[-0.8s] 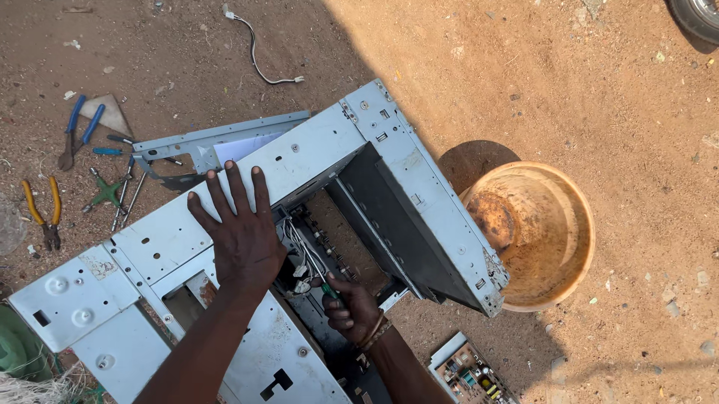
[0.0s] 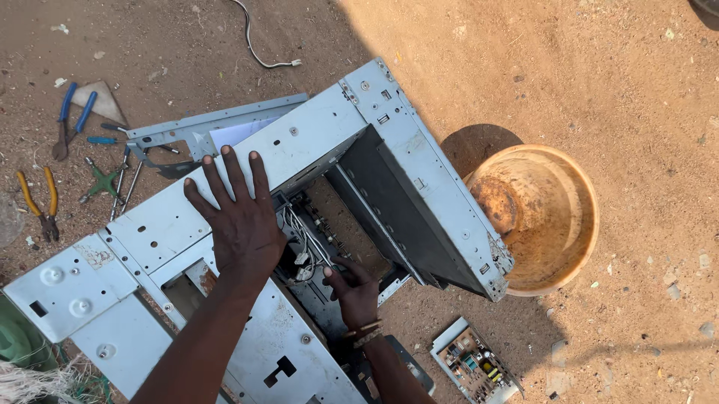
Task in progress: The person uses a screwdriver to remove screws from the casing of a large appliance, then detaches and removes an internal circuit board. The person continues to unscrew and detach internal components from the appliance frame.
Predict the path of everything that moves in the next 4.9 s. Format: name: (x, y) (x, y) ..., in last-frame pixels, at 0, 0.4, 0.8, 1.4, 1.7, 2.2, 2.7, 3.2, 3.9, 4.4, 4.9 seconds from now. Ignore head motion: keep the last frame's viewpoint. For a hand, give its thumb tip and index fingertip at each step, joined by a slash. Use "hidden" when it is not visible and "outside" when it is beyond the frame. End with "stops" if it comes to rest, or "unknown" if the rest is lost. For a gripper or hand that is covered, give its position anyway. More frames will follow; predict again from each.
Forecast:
green-handled screwdriver: (318, 250) (317, 231) (312, 228) (318, 248) (314, 226) (315, 228) (313, 229) (319, 227) (326, 231) (380, 225) (478, 136)
left hand: (267, 205)/(249, 141) (270, 208)/(251, 143) (264, 202)/(251, 140) (263, 202)/(244, 139) (271, 210)/(246, 139) (261, 200)/(244, 133) (265, 201)/(247, 132) (260, 196)/(242, 132) (267, 191)/(239, 132) (270, 187)/(237, 132) (277, 202)/(214, 122)
right hand: (335, 262)/(332, 256) (326, 259)/(334, 247) (325, 253)/(327, 249) (338, 249)/(331, 249) (328, 254)/(329, 247) (325, 254)/(332, 243) (324, 250)/(325, 243) (327, 253)/(321, 251) (329, 254)/(339, 240) (381, 263)/(391, 242) (460, 171)/(477, 156)

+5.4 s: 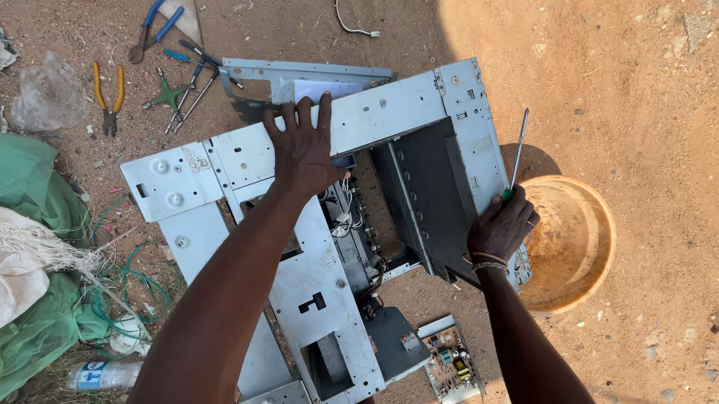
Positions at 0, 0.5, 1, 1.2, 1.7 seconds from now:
green-handled screwdriver: (516, 166) (516, 172) (389, 283) (211, 347) (26, 317)
large grey metal appliance frame: (335, 219) (334, 223) (285, 262) (285, 262) (275, 243)
left hand: (346, 180)/(322, 95) (345, 185)/(318, 99) (281, 300)/(287, 258) (168, 376)/(213, 365) (22, 313)/(55, 315)
right hand: (501, 199)/(517, 188) (498, 203)/(514, 193) (362, 324)/(385, 307) (204, 392)/(225, 361) (179, 223)/(221, 193)

